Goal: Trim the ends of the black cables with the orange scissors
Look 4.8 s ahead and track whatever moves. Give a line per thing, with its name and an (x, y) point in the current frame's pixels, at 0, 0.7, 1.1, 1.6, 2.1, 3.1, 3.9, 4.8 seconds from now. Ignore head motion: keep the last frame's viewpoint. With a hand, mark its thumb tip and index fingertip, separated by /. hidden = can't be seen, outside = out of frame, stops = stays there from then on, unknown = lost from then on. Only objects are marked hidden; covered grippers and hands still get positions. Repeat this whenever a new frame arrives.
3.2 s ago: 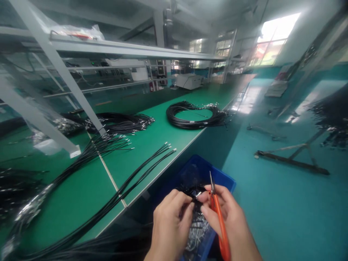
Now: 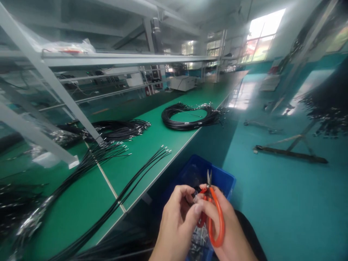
orange-handled scissors: (213, 207) (209, 208) (206, 207) (205, 205) (201, 213) (194, 220) (196, 223) (205, 213)
black cable with stripped end: (191, 199) (185, 203) (183, 199) (187, 203) (187, 202) (175, 196) (176, 196) (179, 196)
left hand: (201, 203)/(198, 200) (187, 198)/(186, 204) (180, 203)/(186, 198) (191, 207)/(186, 215) (192, 207)/(187, 214) (180, 199)/(179, 202) (179, 198)/(179, 199) (180, 198)/(182, 201)
right hand: (198, 197)/(202, 187) (198, 197)/(199, 189) (194, 195)/(195, 190) (190, 195)/(198, 183) (193, 202)/(195, 190) (178, 224)/(180, 219) (180, 227)/(186, 226) unknown

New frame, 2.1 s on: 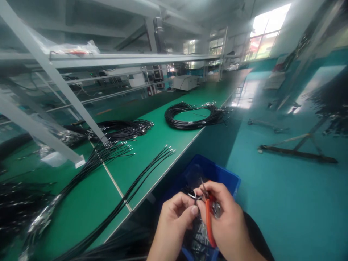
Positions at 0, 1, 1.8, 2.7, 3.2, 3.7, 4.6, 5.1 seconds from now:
orange-handled scissors: (209, 212) (201, 219) (204, 222) (213, 213) (217, 207) (215, 209) (214, 221) (213, 227)
black cable with stripped end: (194, 202) (182, 195) (182, 195) (186, 195) (192, 200) (194, 202) (186, 201) (186, 200)
left hand: (200, 207)/(195, 214) (187, 198)/(186, 201) (186, 197)/(186, 198) (187, 197)/(188, 200) (190, 203)/(194, 208) (193, 204)/(197, 210) (189, 204)/(185, 210) (191, 205)/(191, 209)
right hand: (200, 201)/(202, 189) (186, 223)/(187, 218) (188, 227)/(194, 225) unknown

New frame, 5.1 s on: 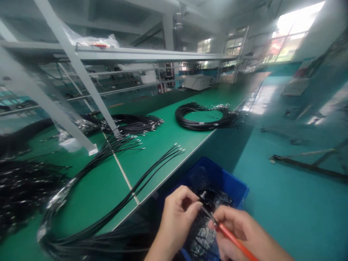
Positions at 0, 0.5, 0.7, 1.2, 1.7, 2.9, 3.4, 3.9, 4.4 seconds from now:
orange-handled scissors: (227, 233) (240, 211) (245, 204) (257, 211) (256, 215) (229, 215) (228, 213) (223, 210) (225, 210)
black cable with stripped end: hidden (142, 184) (150, 171) (224, 197) (226, 208) (207, 209) (206, 203) (201, 205) (200, 203)
left hand: (203, 206)/(203, 210) (148, 182)/(148, 185) (156, 173)/(157, 170) (224, 199)/(229, 203) (225, 211)/(224, 219) (210, 207)/(207, 211) (196, 203)/(206, 203) (206, 211)/(202, 210) (206, 212)/(198, 214)

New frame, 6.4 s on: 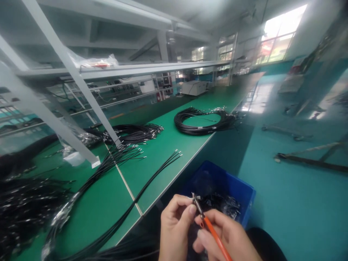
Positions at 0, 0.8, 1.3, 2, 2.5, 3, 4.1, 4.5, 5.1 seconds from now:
orange-handled scissors: (210, 226) (218, 226) (213, 227) (228, 215) (223, 222) (232, 223) (227, 240) (228, 234) (230, 225)
black cable with stripped end: (193, 202) (192, 200) (194, 203) (202, 207) (206, 213) (200, 209) (194, 207) (187, 202) (192, 202)
left hand: (197, 205)/(195, 208) (195, 203)/(193, 205) (198, 205)/(196, 208) (204, 210)/(203, 214) (207, 214)/(205, 224) (199, 212)/(199, 222) (195, 210)/(192, 215) (189, 205)/(187, 211) (194, 205)/(190, 210)
right hand: (192, 232)/(194, 226) (199, 228)/(202, 227) (197, 227)/(200, 228) (210, 208)/(217, 195) (206, 209)/(213, 198) (214, 220)/(213, 209) (216, 249)/(211, 248) unknown

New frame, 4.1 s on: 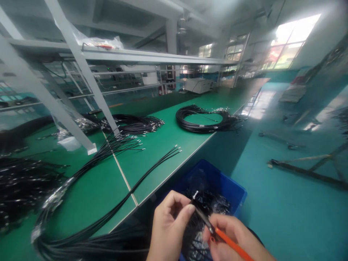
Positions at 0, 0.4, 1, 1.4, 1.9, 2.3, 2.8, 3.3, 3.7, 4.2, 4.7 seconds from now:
orange-handled scissors: (224, 236) (226, 231) (228, 222) (223, 206) (218, 209) (226, 218) (221, 209) (219, 211) (222, 215) (243, 208) (241, 199)
black cable with stripped end: (192, 202) (186, 197) (190, 197) (200, 203) (200, 204) (196, 201) (200, 205) (201, 206) (196, 203) hidden hidden
black cable with stripped end: hidden hidden hidden hidden hidden hidden hidden hidden hidden (147, 175) (137, 172)
left hand: (193, 205)/(190, 210) (188, 200)/(185, 205) (193, 200)/(188, 204) (204, 209)/(196, 213) (201, 209)/(197, 216) (198, 204)/(192, 210) (201, 208)/(195, 215) (200, 209)/(197, 217) (197, 206)/(193, 212) (155, 176)/(156, 174) (139, 172)/(143, 169)

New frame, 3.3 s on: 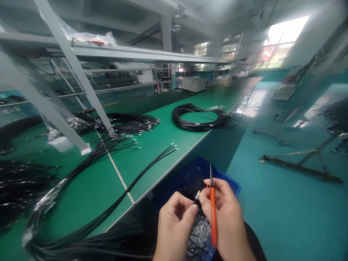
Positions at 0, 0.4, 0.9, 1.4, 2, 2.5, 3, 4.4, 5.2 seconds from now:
orange-handled scissors: (213, 204) (215, 208) (236, 200) (234, 193) (233, 192) (224, 186) (213, 188) (208, 189) (208, 188)
black cable with stripped end: hidden hidden (143, 174) (132, 171) (210, 180) (202, 184) (196, 185) (190, 183) (189, 184)
left hand: (195, 204)/(192, 212) (192, 200)/(188, 207) (151, 174)/(152, 172) (135, 171)/(139, 167) (207, 181)/(211, 187) (203, 187)/(201, 193) (198, 183)/(192, 190) (184, 183)/(193, 184) (191, 187)/(187, 193)
right hand: (198, 195)/(206, 183) (199, 194)/(206, 186) (218, 191)/(223, 182) (218, 184)/(221, 175) (218, 177)/(219, 172) (209, 173)/(212, 168) (202, 176)/(203, 172) (196, 178)/(198, 173) (193, 176)/(201, 170)

